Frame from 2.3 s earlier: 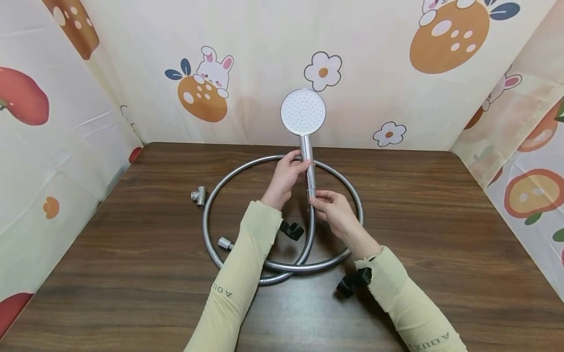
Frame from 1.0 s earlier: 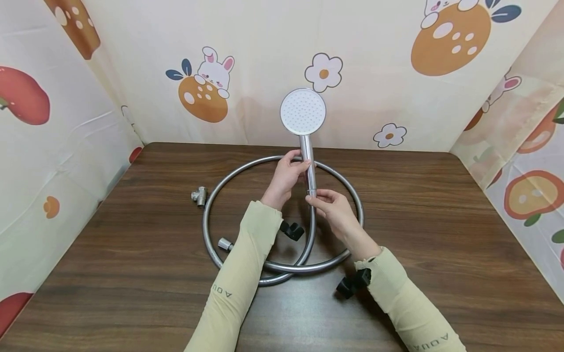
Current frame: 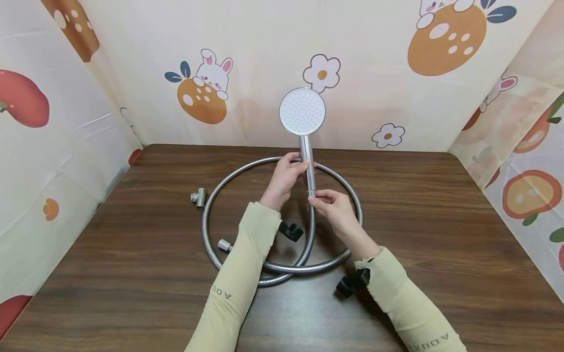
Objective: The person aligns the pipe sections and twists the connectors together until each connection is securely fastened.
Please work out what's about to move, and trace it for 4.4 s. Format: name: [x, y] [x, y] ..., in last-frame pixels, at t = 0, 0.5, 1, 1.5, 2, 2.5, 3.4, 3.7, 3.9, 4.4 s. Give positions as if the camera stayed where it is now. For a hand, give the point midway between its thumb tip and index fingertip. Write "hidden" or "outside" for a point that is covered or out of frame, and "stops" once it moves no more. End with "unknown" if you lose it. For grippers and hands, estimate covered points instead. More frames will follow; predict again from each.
chrome handheld shower head: [304, 131] [304, 134] [304, 139] [305, 144] [305, 149] [303, 154] [305, 158] stops
left hand: [308, 157] [308, 159] [307, 165] [308, 169] [308, 175] [308, 180] [310, 182] stops

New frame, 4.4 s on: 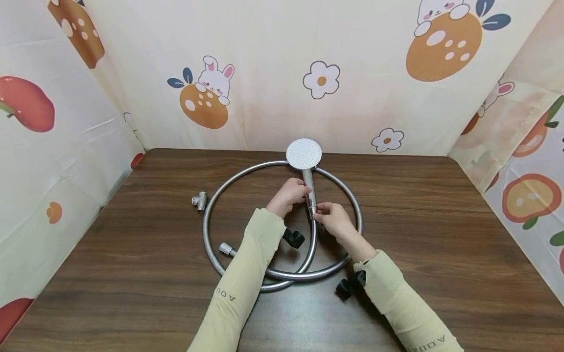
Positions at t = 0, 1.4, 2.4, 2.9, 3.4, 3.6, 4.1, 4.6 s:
left hand: [310, 189] [309, 184] [289, 186] [268, 190] [251, 193] [244, 192] [229, 189] [216, 183]
right hand: [316, 212] [310, 207] [290, 223] [280, 235] [269, 244] [264, 249] [252, 252] [244, 253]

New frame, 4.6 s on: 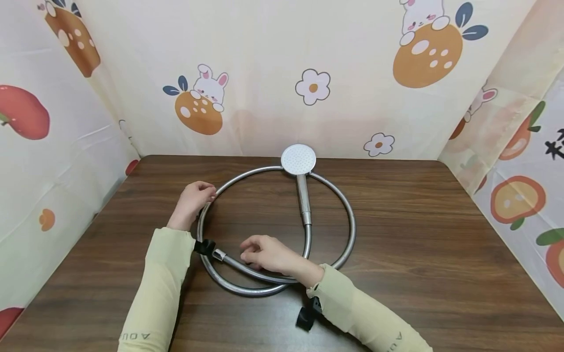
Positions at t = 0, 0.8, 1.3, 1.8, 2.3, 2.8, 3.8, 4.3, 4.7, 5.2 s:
flexible metal shower hose: [293, 281] [293, 281] [289, 281] [289, 281] [290, 280] [291, 278] [296, 273] [298, 271] [298, 270] [299, 267]
small chrome angle valve: [194, 207] [194, 207] [194, 207] [196, 206] [196, 207] [194, 203] [214, 191] [221, 190] [227, 190] [236, 181]
left hand: [211, 188] [188, 188] [193, 198] [195, 203] [195, 202] [193, 198] [211, 183] [220, 182] [227, 182] [236, 172]
right hand: [239, 256] [234, 257] [230, 256] [230, 255] [229, 254] [231, 251] [239, 232] [240, 227] [241, 223] [244, 212]

